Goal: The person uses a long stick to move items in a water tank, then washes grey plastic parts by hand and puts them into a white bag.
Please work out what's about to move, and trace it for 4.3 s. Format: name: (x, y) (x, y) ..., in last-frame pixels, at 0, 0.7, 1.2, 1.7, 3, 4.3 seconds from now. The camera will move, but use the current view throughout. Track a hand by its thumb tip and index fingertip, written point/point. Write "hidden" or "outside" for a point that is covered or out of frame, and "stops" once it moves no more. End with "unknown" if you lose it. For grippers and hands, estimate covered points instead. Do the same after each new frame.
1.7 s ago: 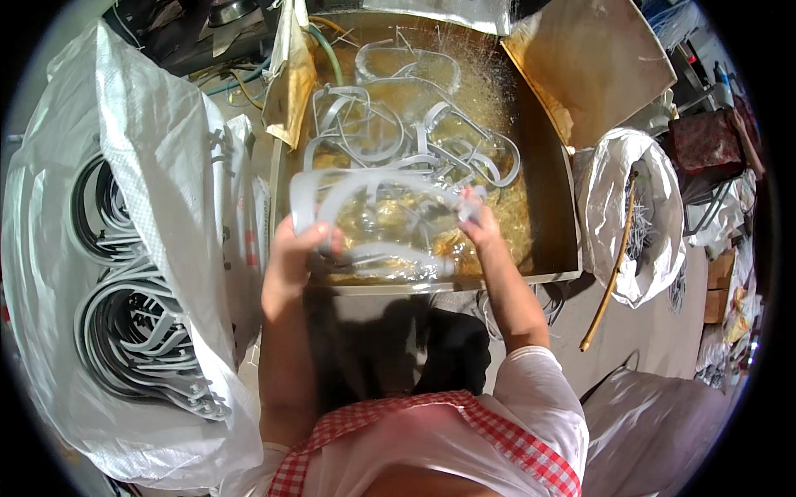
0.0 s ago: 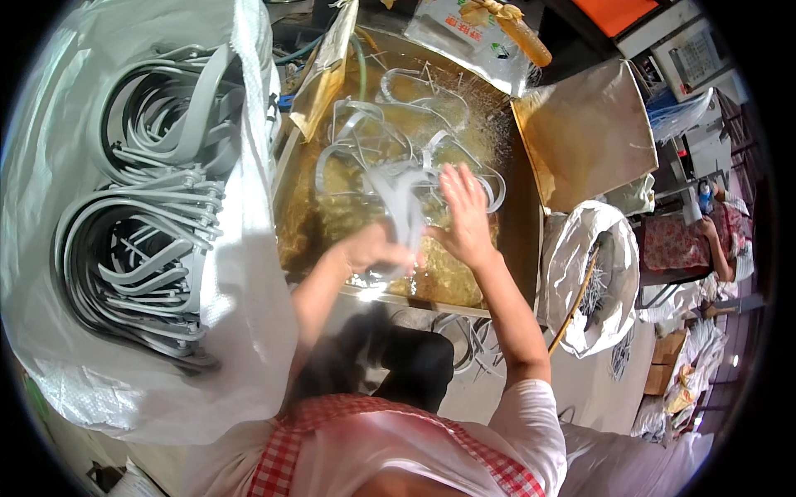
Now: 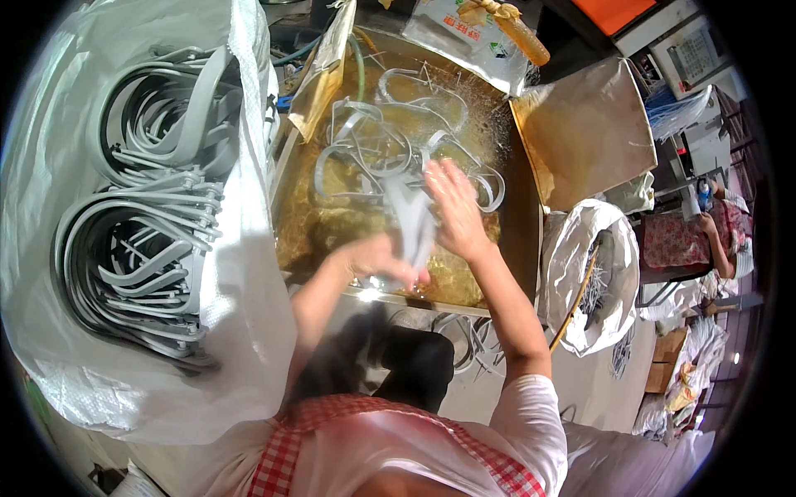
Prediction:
bundle of grey plastic handles: (410, 217) (419, 175) (395, 160) (421, 173) (395, 198) (372, 198)
thin grey plastic runner piece: hidden (417, 259) (447, 251) hidden hidden hidden
left hand: (414, 279)/(430, 248) (412, 211)/(360, 169) (374, 199)/(367, 187) (394, 208)/(383, 192) (372, 215)/(364, 211) (351, 218)/(348, 219)
right hand: (431, 202)/(428, 170) (448, 200)/(447, 200) (457, 255)/(419, 238) (477, 252)/(472, 240) (547, 457)/(555, 462) (575, 389)/(570, 387)

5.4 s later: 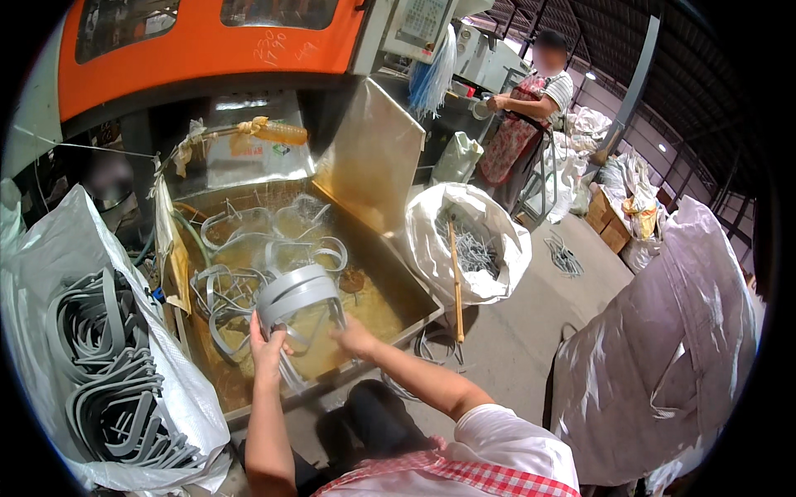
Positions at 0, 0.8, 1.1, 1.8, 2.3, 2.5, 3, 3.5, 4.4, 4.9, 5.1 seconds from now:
bundle of grey plastic handles: (298, 302) (297, 300) (304, 295) (246, 256) (97, 303) (122, 344) (94, 396) stops
large white woven bag: (106, 348) (106, 348) (106, 348) (106, 348) (116, 387) (109, 379) (123, 390) stops
left hand: (284, 329)/(264, 309) (285, 337)/(271, 329) (287, 336)/(265, 317) (144, 334)/(63, 261) (58, 338)/(60, 306) (90, 378)/(89, 354) (39, 331)/(23, 274) (325, 363)/(321, 359) (281, 336)/(279, 328) (270, 327)/(258, 330) (254, 324)/(252, 327)
right hand: (327, 331)/(332, 319) (331, 327)/(336, 310) (339, 327)/(345, 304) (259, 314)/(258, 264) (165, 330)/(165, 326) (154, 342)/(154, 334) (227, 350)/(225, 356) (312, 358)/(312, 350) (284, 315)/(283, 298) (304, 306)/(288, 283) (318, 298)/(308, 278)

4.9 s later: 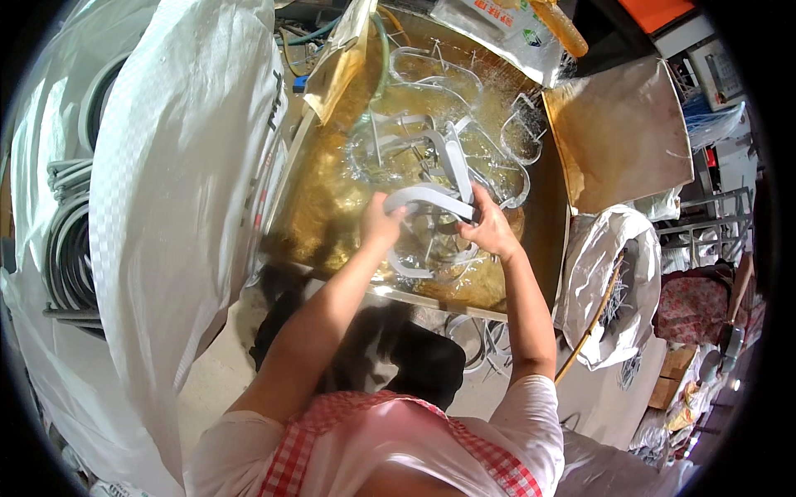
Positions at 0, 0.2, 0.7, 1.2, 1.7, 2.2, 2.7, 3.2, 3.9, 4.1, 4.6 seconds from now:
bundle of grey plastic handles: (429, 201) (417, 181) (425, 211) (385, 209) (385, 200) (387, 214) (455, 211) (432, 179) (418, 200) (415, 201) (448, 245)
left hand: (406, 208)/(391, 199) (393, 192)/(388, 193) (412, 194)/(408, 181) (381, 202)/(383, 190) (375, 204)/(375, 197) (379, 227)/(376, 222) (439, 249)/(430, 250) (436, 212)/(429, 201) (442, 221)/(445, 203) (441, 221)/(446, 205) (443, 284)/(478, 254)
right hand: (462, 220)/(466, 183) (477, 217)/(485, 189) (483, 221)/(506, 209) (462, 248)/(461, 253) (471, 230)/(447, 232) (497, 262)/(482, 254) (559, 223)/(557, 215) (455, 222)/(449, 189) (423, 265)/(453, 197) (480, 222)/(498, 168) (440, 203)/(430, 188)

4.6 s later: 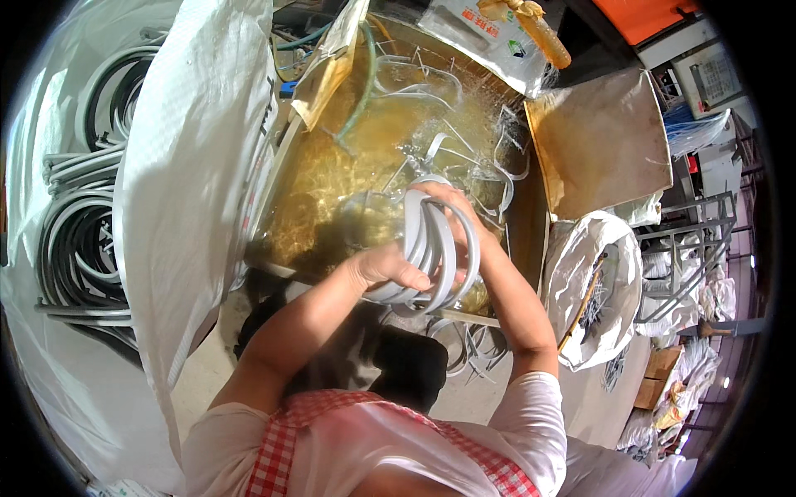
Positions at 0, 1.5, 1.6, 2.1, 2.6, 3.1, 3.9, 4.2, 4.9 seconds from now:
bundle of grey plastic handles: (429, 248) (434, 170) (420, 161) (367, 131) (457, 190) (713, 300) (70, 189) (48, 200) (50, 198)
large white woven bag: (137, 224) (137, 224) (137, 224) (137, 224) (137, 224) (137, 224) (97, 192) (90, 187) (116, 175)
left hand: (425, 285)/(459, 257) (408, 199)/(383, 158) (392, 190)/(381, 175) (350, 175)/(337, 165) (394, 195)/(378, 158) unknown
right hand: (422, 208)/(411, 193) (463, 206)/(459, 190) (464, 206)/(463, 172) (412, 227)/(415, 227) (441, 224)/(478, 202) (573, 196)/(576, 164) (139, 178)/(148, 122) (112, 190)/(115, 129) (477, 86)/(480, 81)

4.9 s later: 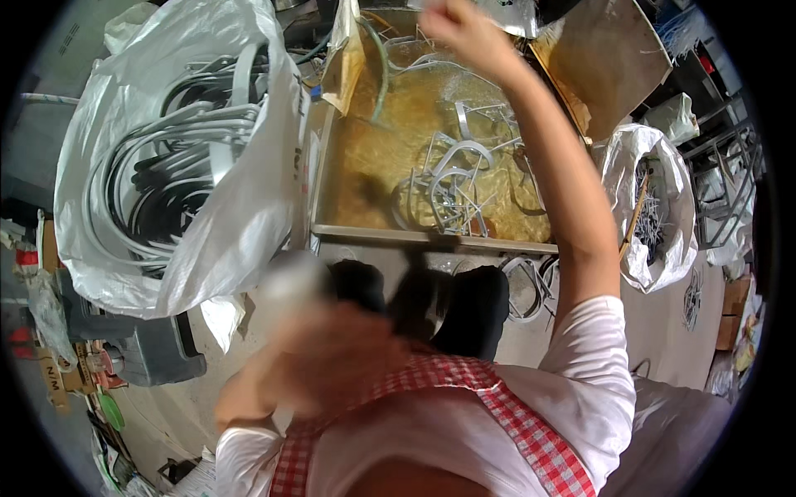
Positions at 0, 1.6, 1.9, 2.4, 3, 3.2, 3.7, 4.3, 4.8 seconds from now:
bundle of grey plastic handles: hidden (421, 140) (400, 154) (379, 154) (388, 151) (383, 162) (378, 145) (396, 153) (387, 107)
left hand: (352, 328)/(358, 313) (401, 157)/(401, 148) (368, 133)/(390, 137) (368, 146)/(372, 149) (405, 152)/(405, 153) (402, 159)/(401, 156) (377, 162)/(374, 158) (410, 181)/(405, 172) (430, 157)/(422, 144)
right hand: (423, 22)/(430, 20) (429, 184)/(425, 171) (415, 190)/(412, 182) (462, 189)/(458, 176) (424, 162)/(418, 159) (405, 167)/(404, 159) (482, 172)/(459, 171) (497, 121)/(492, 130) (492, 159)/(483, 148)

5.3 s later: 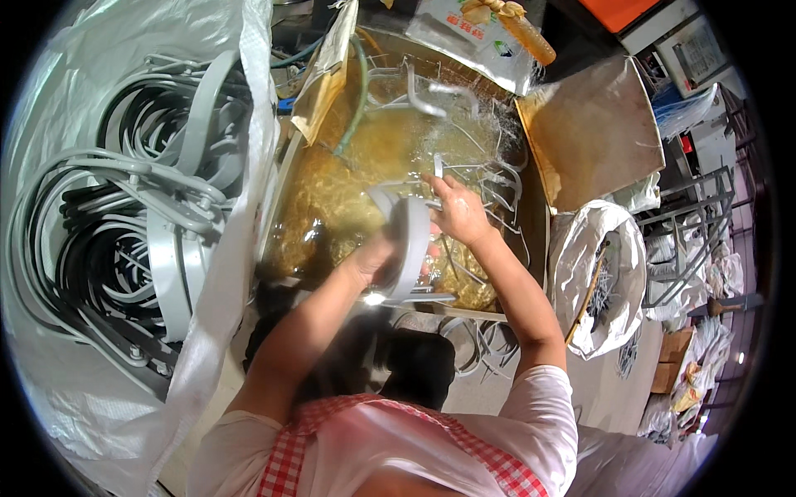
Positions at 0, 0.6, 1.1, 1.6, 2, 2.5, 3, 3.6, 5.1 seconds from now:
bundle of grey plastic handles: (404, 242) (409, 256) (411, 201) (406, 145) (391, 138) (349, 153) (347, 151) (344, 146) hidden
left hand: (415, 239)/(435, 224) (412, 281)/(442, 256) (381, 181)/(367, 168) (383, 206)/(374, 190) (369, 191)/(356, 175) (342, 189)/(335, 186) stops
right hand: (431, 207)/(429, 177) (421, 229)/(412, 197) (439, 215)/(437, 199) (497, 224)/(454, 197) (427, 243)/(421, 229) (433, 278)/(443, 282) (372, 249)/(380, 235) (408, 220)/(411, 222) unknown

